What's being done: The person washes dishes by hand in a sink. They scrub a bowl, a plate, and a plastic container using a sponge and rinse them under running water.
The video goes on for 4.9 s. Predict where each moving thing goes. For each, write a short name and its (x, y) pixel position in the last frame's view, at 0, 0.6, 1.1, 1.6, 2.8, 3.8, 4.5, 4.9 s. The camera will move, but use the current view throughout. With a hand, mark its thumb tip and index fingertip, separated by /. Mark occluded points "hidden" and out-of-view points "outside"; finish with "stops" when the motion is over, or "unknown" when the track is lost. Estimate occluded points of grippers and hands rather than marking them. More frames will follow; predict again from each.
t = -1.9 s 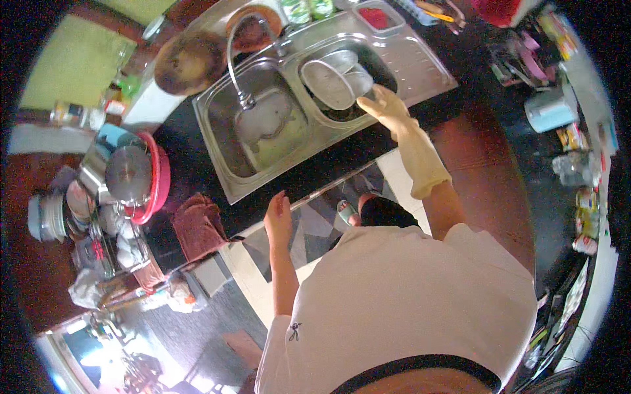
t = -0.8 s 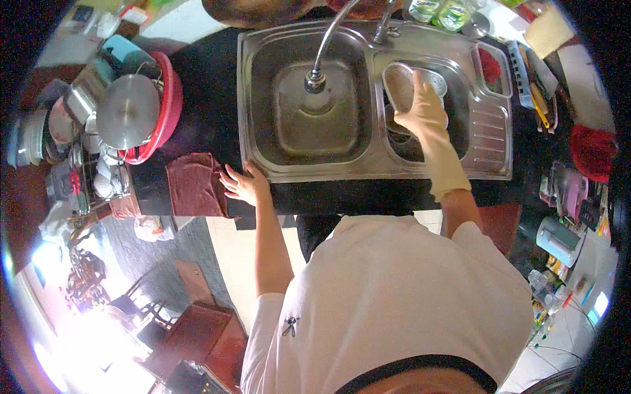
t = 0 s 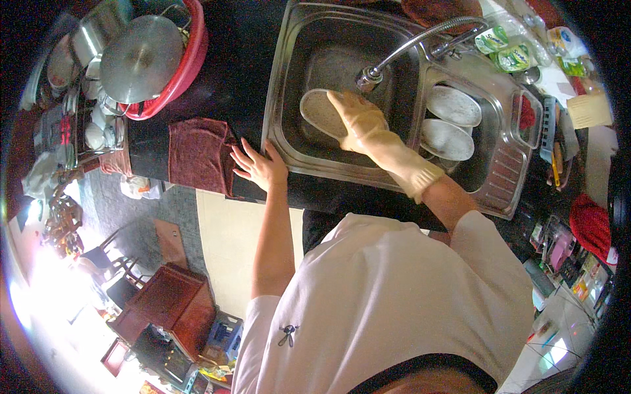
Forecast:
white oval dish: (447, 140) (447, 140) (447, 140) (432, 141) (427, 136) (342, 77) (357, 71) (357, 71)
right hand: (347, 140)/(334, 94) (333, 124)/(339, 102) (446, 160)/(463, 120) (445, 164)/(449, 120) (448, 161)/(456, 119) (346, 99)/(358, 69) (399, 90)/(411, 77) (451, 118)/(446, 118)

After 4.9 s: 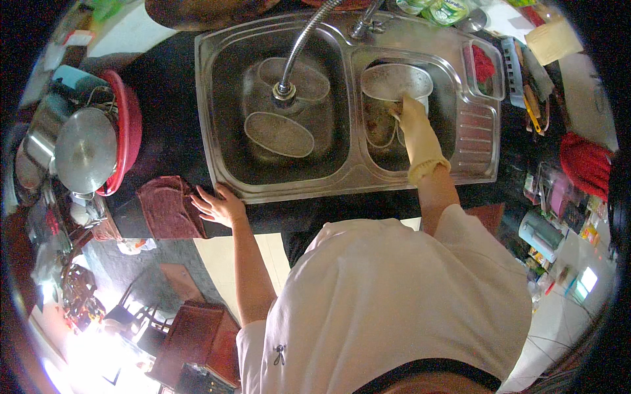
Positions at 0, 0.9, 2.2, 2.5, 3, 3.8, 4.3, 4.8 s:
white oval dish: (279, 134) (279, 137) (280, 148) stops
white oval dish: (396, 82) (410, 104) (275, 113) (264, 113) (275, 112) stops
stained white oval dish: (381, 123) (381, 123) (381, 123) (381, 123) (381, 123) (381, 123) (373, 110) (389, 106)
left hand: (216, 189)/(195, 193) (292, 128)/(286, 120) (278, 164)/(272, 152) (270, 176)/(266, 166) (271, 173)/(268, 169) (263, 169)/(259, 171) stops
right hand: (394, 94)/(390, 95) (423, 101)/(421, 106) (276, 94)/(275, 96) (271, 98)/(270, 98) (278, 104)/(273, 95) (378, 81)/(382, 77) (383, 86)/(383, 84) (402, 75)/(403, 76)

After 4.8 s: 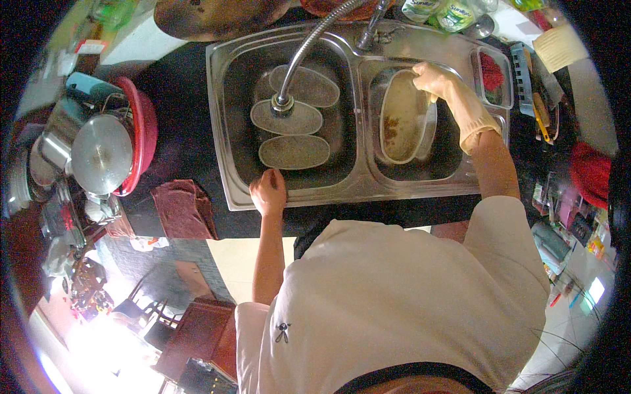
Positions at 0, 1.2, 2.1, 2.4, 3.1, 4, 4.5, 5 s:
stained white oval dish: (404, 116) (289, 107) (261, 104) stops
white oval dish: (429, 133) (429, 133) (429, 133) (423, 109) (411, 113) (297, 111) (308, 104) (315, 114)
flexible chrome faucet spout: (311, 37) (311, 37) (311, 37) (311, 37) (311, 37) (311, 37) (311, 37) (356, 27)
chrome faucet handle: (385, 37) (385, 37) (385, 37) (385, 37) (385, 37) (385, 37) (385, 37) (406, 41)
left hand: (276, 170)/(273, 175) (272, 173)/(268, 171) (272, 172)/(267, 170) (272, 170)/(268, 167) (275, 169)/(270, 165) (256, 174)/(253, 167) (266, 141)/(264, 127) (331, 126)/(318, 107)
right hand: (419, 84)/(421, 84) (295, 86)/(301, 85) (391, 113)/(415, 97) (405, 118)/(442, 109) (405, 125)/(442, 98) (304, 126)/(335, 92) (292, 112)/(333, 92) (400, 38)/(402, 42)

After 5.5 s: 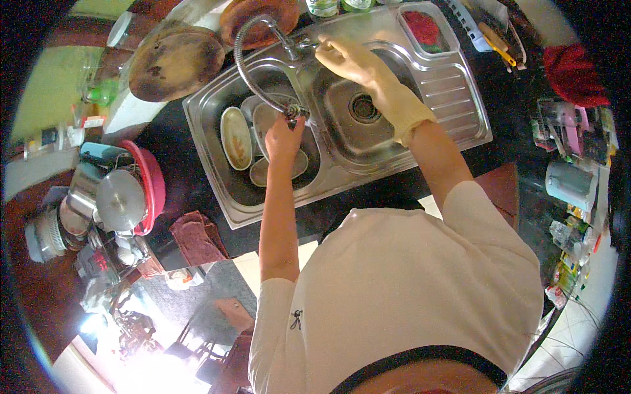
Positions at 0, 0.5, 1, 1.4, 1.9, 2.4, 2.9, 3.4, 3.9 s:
flexible chrome faucet spout: (239, 54) (243, 46) (231, 51) (236, 51) (239, 53) (238, 60) (259, 51) (257, 56) (256, 62)
left hand: (303, 120)/(288, 117) (310, 112)/(293, 115) (307, 81)/(295, 86) (329, 76)/(323, 81) (325, 107)/(316, 110) (331, 115)/(319, 125) (367, 93)/(354, 102) (342, 135)/(324, 144) (327, 143)/(308, 150)
right hand: (323, 58)/(323, 47) (363, 134)/(369, 134) (361, 134)/(366, 132) (361, 114)/(360, 118) (331, 100)/(335, 112) (338, 103)/(341, 114) (425, 106)/(424, 104) (372, 136)/(374, 125) (373, 154)/(379, 151)

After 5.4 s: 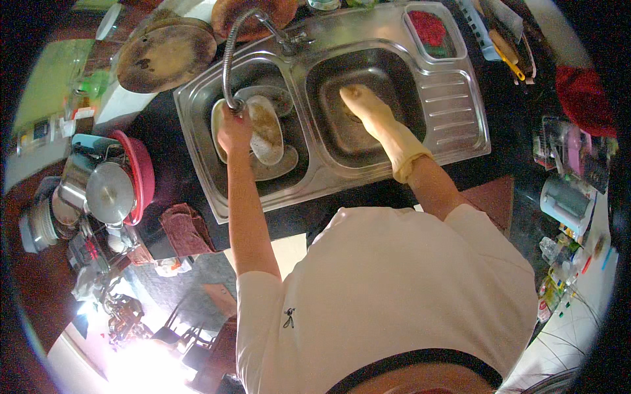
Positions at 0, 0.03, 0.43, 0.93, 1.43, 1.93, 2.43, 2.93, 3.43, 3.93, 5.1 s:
flexible chrome faucet spout: (229, 49) (227, 49) (234, 50) (219, 100) stops
metal drain strainer basket: (367, 103) (367, 103) (367, 103) (367, 103) (360, 106) (364, 103) (286, 123) (293, 129) (277, 150) (271, 146) (238, 137)
left hand: (248, 109)/(231, 101) (245, 107)/(227, 100) (264, 125)/(239, 114) (262, 186)/(252, 179) (264, 185)/(262, 181) (266, 184)/(264, 182) (269, 181)/(266, 181) stops
right hand: (346, 94)/(351, 94) (346, 89)/(351, 89) (334, 68)/(344, 55) (368, 121)/(369, 116) (368, 120)/(372, 114) (374, 113)/(374, 108) (317, 102)/(319, 100) (290, 128)/(299, 117) (281, 136)/(293, 129) (285, 131)/(288, 126) (273, 128)/(271, 124)

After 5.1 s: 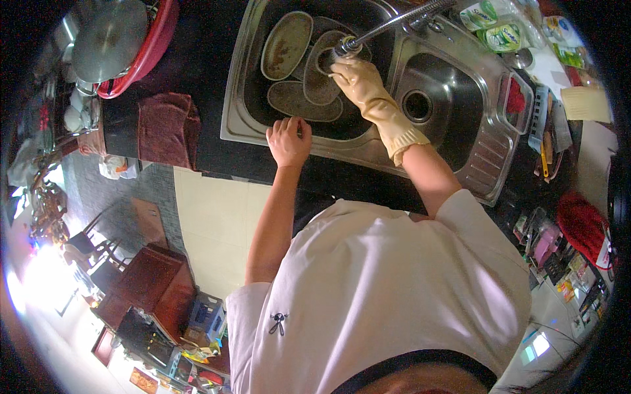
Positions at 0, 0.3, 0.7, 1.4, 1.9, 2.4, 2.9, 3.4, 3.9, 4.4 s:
metal drain strainer basket: (332, 61) (337, 59) (346, 83) (345, 105) (331, 66) (332, 58) (339, 63) (341, 94) (334, 99) (420, 90)
right hand: (339, 75)/(341, 70) (346, 74)/(347, 70) (358, 83)/(359, 81) (334, 93)/(338, 92) (342, 72)/(338, 70) (342, 71)/(338, 65) (349, 81)/(335, 77) (350, 76)/(352, 86) (348, 88)/(352, 86) (428, 91)/(424, 95)

